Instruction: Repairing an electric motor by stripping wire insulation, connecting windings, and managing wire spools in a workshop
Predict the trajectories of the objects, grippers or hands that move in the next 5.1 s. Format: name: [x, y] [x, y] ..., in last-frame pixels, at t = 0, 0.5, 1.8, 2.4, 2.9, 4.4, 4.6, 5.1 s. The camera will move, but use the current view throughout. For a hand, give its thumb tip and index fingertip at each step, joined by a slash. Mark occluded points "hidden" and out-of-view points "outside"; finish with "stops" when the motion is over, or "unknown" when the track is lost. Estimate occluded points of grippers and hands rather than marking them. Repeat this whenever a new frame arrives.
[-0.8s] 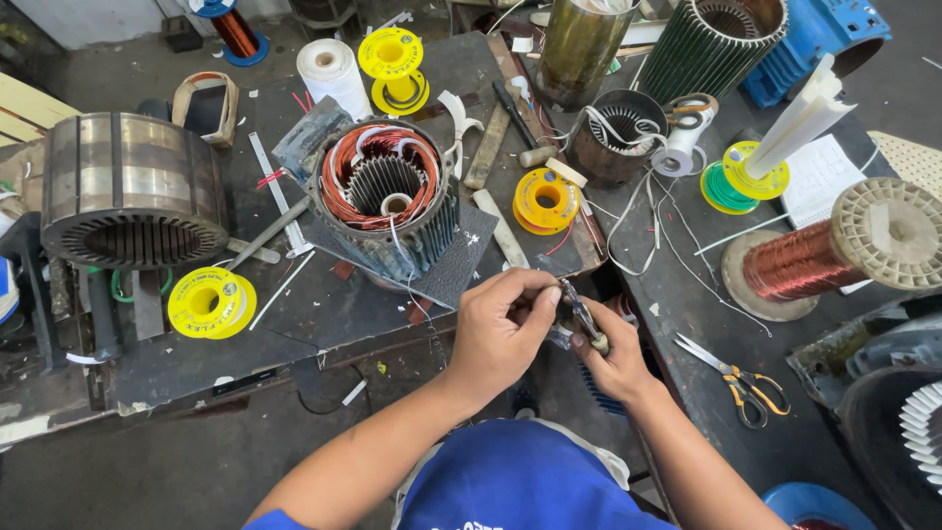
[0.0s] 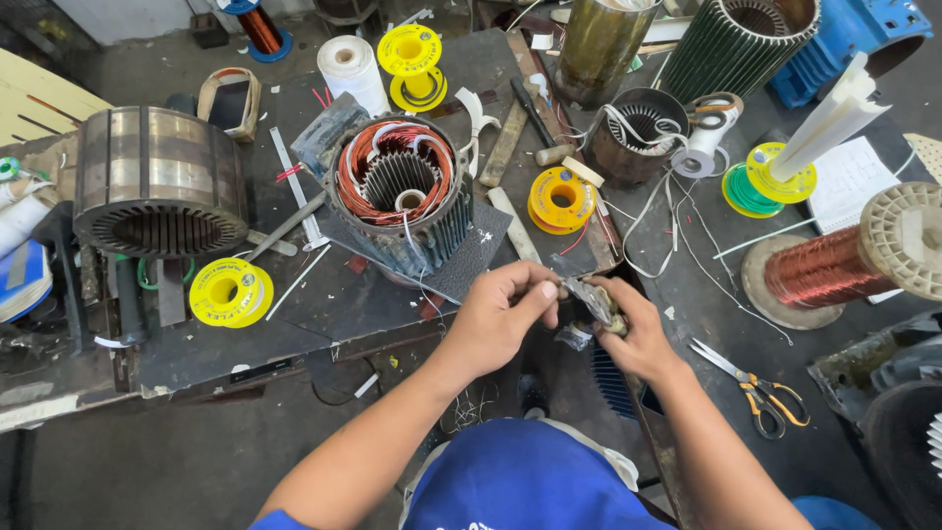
wire stripper with beige handles: [595, 303] [612, 297] [591, 317] [580, 312] [581, 300] [610, 255] [611, 255] [601, 264]
thin red lead wires: hidden hidden hidden hidden hidden [443, 356] [444, 364] [458, 319]
left hand: [549, 285]/[565, 290] [583, 326]/[591, 338] [557, 312]/[569, 318] [539, 287]/[545, 291] [523, 267]/[531, 280] [470, 325]/[476, 333] [459, 340]/[465, 350] [374, 447]/[368, 454]
right hand: [590, 322]/[584, 279] [605, 301]/[600, 250] [583, 332]/[567, 280] [591, 344]/[566, 296] [597, 328]/[591, 309] [631, 273]/[640, 265] [627, 273]/[639, 267] [615, 284]/[631, 290]

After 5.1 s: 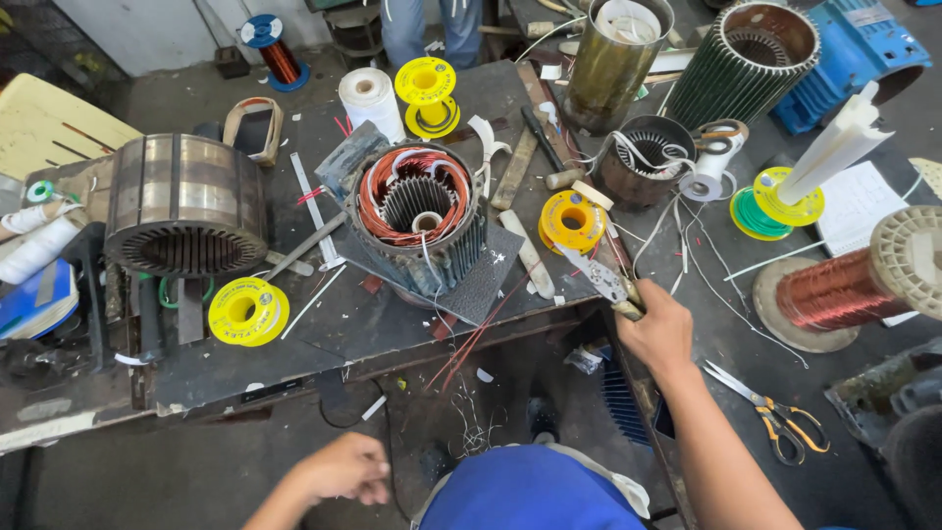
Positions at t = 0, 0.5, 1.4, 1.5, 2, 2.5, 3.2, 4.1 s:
wire stripper with beige handles: [612, 287] [607, 301] [710, 322] stops
thin red lead wires: [471, 342] [444, 418] [529, 389] [523, 389] [523, 399] [551, 281] [520, 292] [378, 391]
left hand: [387, 471]/[381, 477] [533, 281]/[544, 275] [574, 244]/[582, 253] [582, 247]/[594, 258] [586, 255]/[599, 259] [516, 249]/[521, 241] [471, 316]/[488, 277] [310, 440]/[331, 417]
right hand: [626, 307]/[643, 313] [623, 318]/[628, 297] [572, 352]/[557, 342] [545, 369]/[531, 367] [533, 354]/[528, 351] [576, 307]/[565, 301] [562, 308]/[552, 295] [420, 379]/[415, 377]

